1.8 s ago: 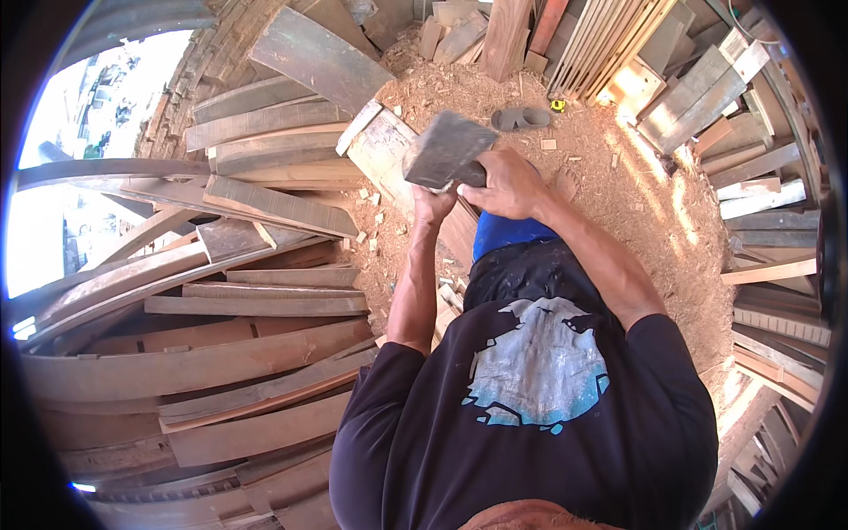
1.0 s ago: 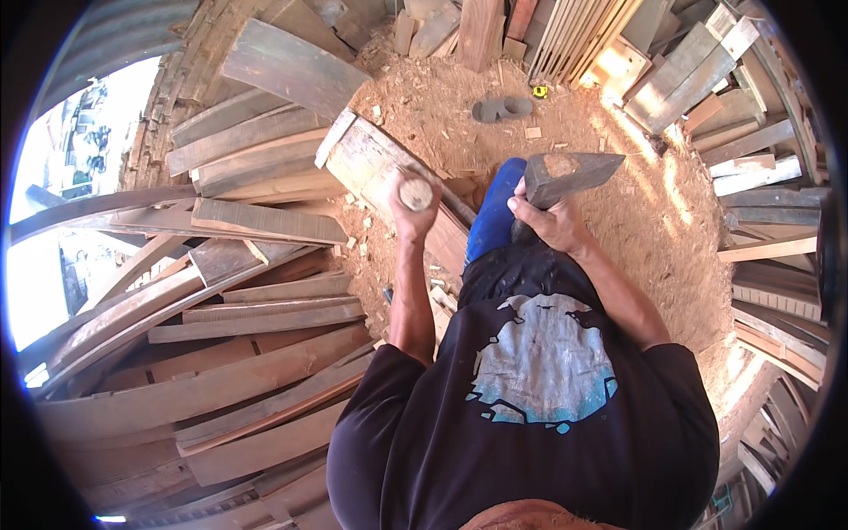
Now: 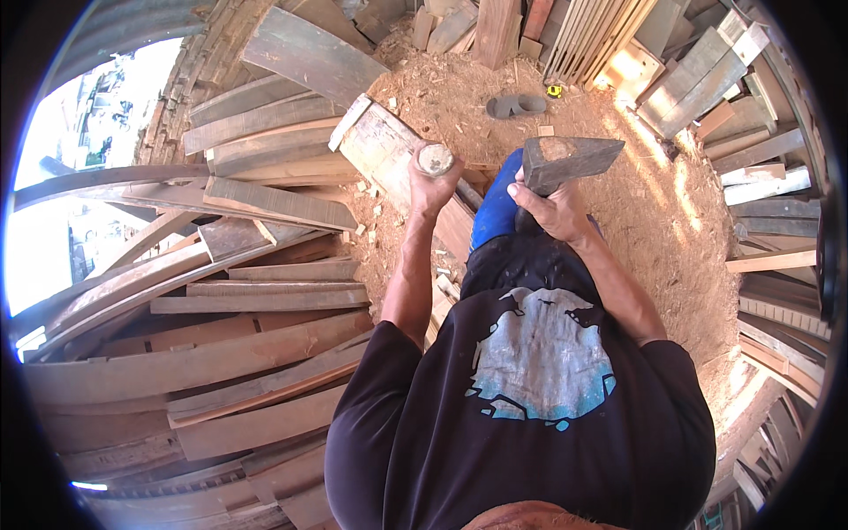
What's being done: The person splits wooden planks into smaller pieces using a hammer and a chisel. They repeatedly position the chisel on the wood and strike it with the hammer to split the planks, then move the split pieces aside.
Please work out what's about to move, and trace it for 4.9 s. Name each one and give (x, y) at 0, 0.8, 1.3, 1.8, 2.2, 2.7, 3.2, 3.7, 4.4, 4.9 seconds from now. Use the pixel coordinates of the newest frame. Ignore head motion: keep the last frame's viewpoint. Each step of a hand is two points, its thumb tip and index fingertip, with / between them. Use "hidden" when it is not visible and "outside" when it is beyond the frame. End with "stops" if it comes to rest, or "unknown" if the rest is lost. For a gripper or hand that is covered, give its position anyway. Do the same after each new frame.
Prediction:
axe with dark handle (used as hammer): (563, 164) (573, 153) (479, 155) (519, 163) (556, 159) (556, 158) (496, 131) (472, 153) (540, 102) (472, 137)
wooden-handled chisel: (435, 159) (457, 173) (458, 193) (429, 161) (429, 152) (439, 160) (455, 167) (456, 182) (441, 159) (458, 170)
left hand: (462, 157)/(446, 151) (484, 175)/(469, 165) (476, 188)/(472, 181) (456, 153)/(441, 151) (458, 151)/(443, 144) (465, 158)/(452, 153) (482, 167)/(473, 157) (478, 169)/(468, 154) (464, 158)/(455, 153) (486, 169)/(482, 163)
right hand: (515, 189)/(522, 179) (523, 173)/(529, 162) (492, 188)/(492, 167) (487, 195)/(489, 169) (511, 182)/(518, 185) (510, 181)/(518, 186) (489, 161)/(492, 145) (497, 178)/(497, 156) (517, 150)/(518, 128) (504, 177)/(499, 148)

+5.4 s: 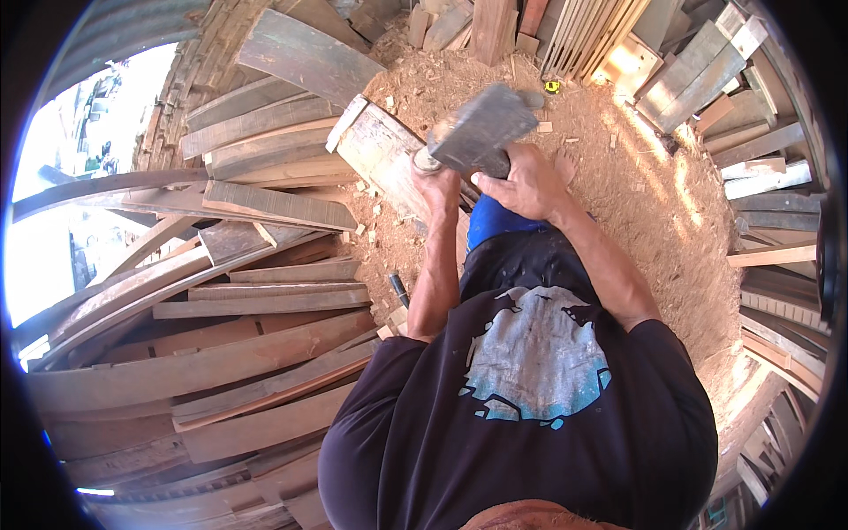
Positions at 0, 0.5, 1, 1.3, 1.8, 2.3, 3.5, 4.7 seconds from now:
axe with dark handle (used as hammer): (482, 134) (537, 169) (542, 168) (539, 169) (542, 167) (462, 139) (526, 105) (444, 146)
wooden-handled chisel: (425, 162) (431, 147) (440, 152) (438, 154) (438, 153) (448, 160) (419, 143) (440, 171)
left hand: (457, 150)/(442, 139) (456, 145)/(441, 139) (466, 150)/(451, 146) (463, 150)/(449, 147) (461, 150)/(449, 146) (472, 156)/(464, 140) (445, 141)/(432, 135) (465, 162)/(456, 146)
right hand: (481, 176)/(477, 147) (497, 197)/(502, 187) (500, 194)/(507, 187) (499, 195)/(506, 187) (500, 192)/(508, 186) (490, 164)/(493, 151) (494, 150)/(499, 123) (469, 171)/(469, 150)

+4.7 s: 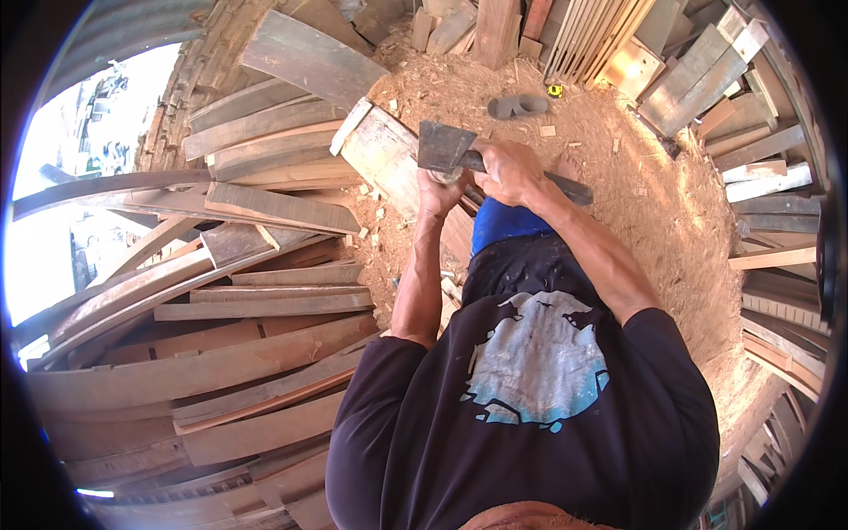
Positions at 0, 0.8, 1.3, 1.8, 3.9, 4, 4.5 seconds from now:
axe with dark handle (used as hammer): (449, 150) (546, 150) (545, 125) (452, 126) (434, 77) (410, 93) (386, 124)
wooden-handled chisel: (445, 175) (417, 139) (422, 138) (437, 157) (395, 131) (395, 132) (396, 146)
left hand: (470, 166)/(461, 149) (443, 135)/(431, 130) (444, 135)/(434, 130) (459, 149)/(449, 129) (415, 130)/(402, 119) stops
right hand: (475, 175)/(475, 154) (502, 176)/(509, 181) (501, 149)/(505, 138) (468, 162)/(459, 135) (404, 112)/(408, 103) (404, 116)/(406, 107) (425, 137)/(418, 117)

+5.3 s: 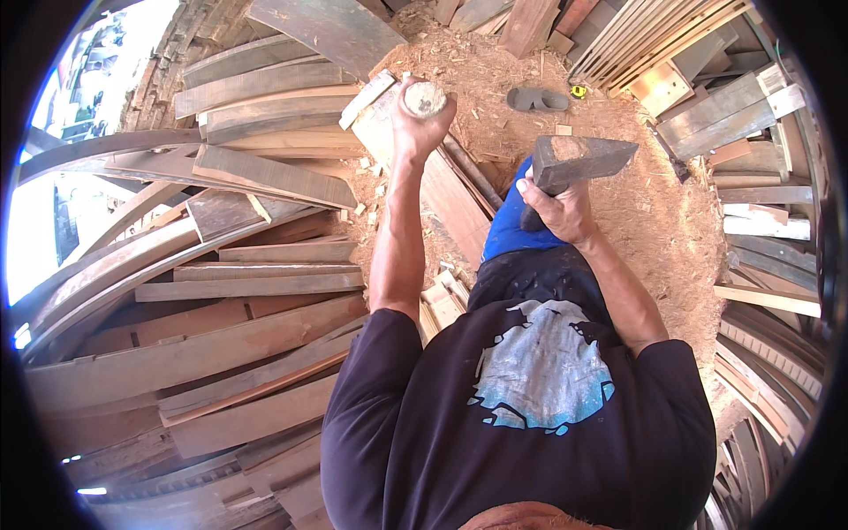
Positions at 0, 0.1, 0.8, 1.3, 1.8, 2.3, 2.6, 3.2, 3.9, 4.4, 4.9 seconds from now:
axe with dark handle (used as hammer): (575, 162) (569, 162) (575, 155) (594, 87) (477, 88) (519, 145) (564, 170) (578, 174) (583, 158) (499, 105) (556, 162)
wooden-handled chisel: (424, 99) (421, 96) (430, 98) (434, 99) (439, 117) (423, 116) (424, 101) (434, 118) (453, 125) (458, 142) (447, 129)
left hand: (453, 98)/(435, 88) (454, 95)/(436, 86) (455, 100)/(436, 91) (455, 107)/(437, 93) (458, 118)/(449, 100) (446, 115)/(431, 107) (451, 102)/(433, 90) (462, 118)/(450, 109) (476, 129)/(466, 122) (482, 142)/(476, 122) (467, 133)/(453, 124)
right hand: (524, 185)/(532, 190) (521, 185)/(528, 190) (524, 179)/(530, 177) (510, 114)/(515, 101) (475, 113)/(479, 103) (491, 187)/(491, 169) (520, 200)/(523, 185) (529, 199)/(534, 192) (533, 177)/(539, 166) (499, 149)/(506, 134) (521, 195)/(522, 173)

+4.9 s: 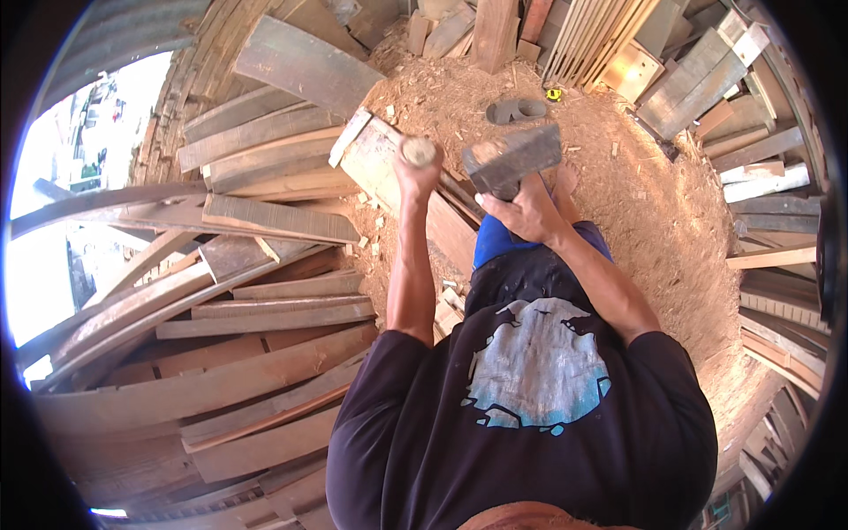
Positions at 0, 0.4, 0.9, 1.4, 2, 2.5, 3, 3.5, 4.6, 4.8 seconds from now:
axe with dark handle (used as hammer): (511, 159) (550, 155) (552, 150) (471, 131) (458, 163) (498, 157) (547, 156) (620, 139) (593, 107) (579, 94)
wooden-handled chisel: (419, 151) (420, 147) (428, 147) (414, 154) (453, 187) (448, 185) (412, 182) (436, 212) hidden hidden
left hand: (438, 152)/(424, 146) (446, 145)/(434, 141) (450, 148)/(441, 143) (441, 151)/(432, 144) (475, 175)/(468, 156) (482, 184)/(465, 165) (442, 173)/(424, 162) (470, 244)/(432, 213) (472, 213)/(474, 218) (463, 206)/(471, 213)
right hand: (483, 196)/(482, 177) (506, 190)/(511, 185) (506, 177)/(511, 174) (484, 173)/(488, 151) (489, 184)/(486, 162) (498, 199)/(498, 171) (521, 195)/(518, 167) (615, 166)/(620, 156) (593, 130)/(597, 136) (578, 114)/(581, 120)

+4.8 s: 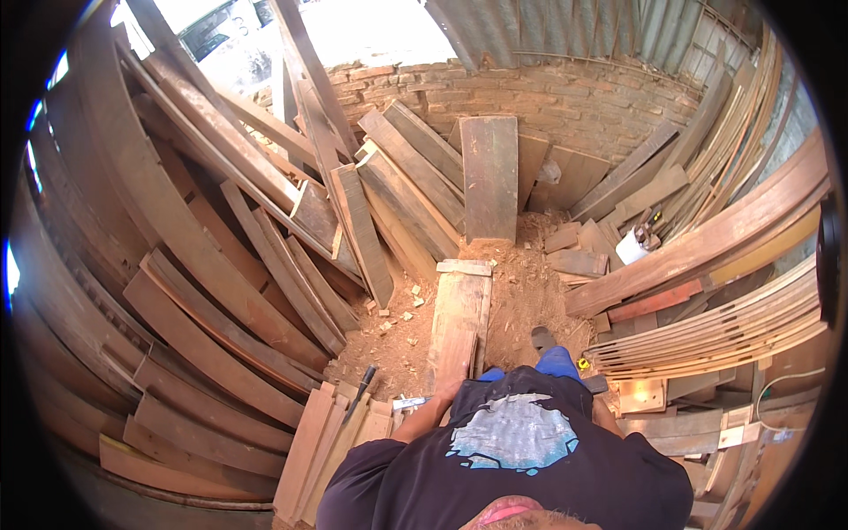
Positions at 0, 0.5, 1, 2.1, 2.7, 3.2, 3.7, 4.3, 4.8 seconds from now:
axe with dark handle (used as hammer): (595, 384) (589, 374) (598, 385) (543, 433) (529, 486) (551, 520) outside outside outside
wooden-handled chisel: hidden hidden (488, 380) (588, 448) (557, 503) outside outside outside outside
long reddish wooden plank: (453, 364) (453, 364) (453, 364) (453, 364) (422, 506) (428, 469) (420, 480) (418, 484) (429, 475)
left hand: (468, 375)/(464, 381) (466, 365)/(461, 369) (489, 395)/(489, 372) (554, 481)/(547, 458) outside outside/(403, 521) outside/(403, 505) (423, 522)/(399, 500) (426, 523)/(405, 496)
right hand: (582, 394)/(579, 398) (582, 386)/(580, 390) (589, 409)/(591, 412) (562, 452)/(561, 446) (535, 505)/(543, 493) outside outside outside outside

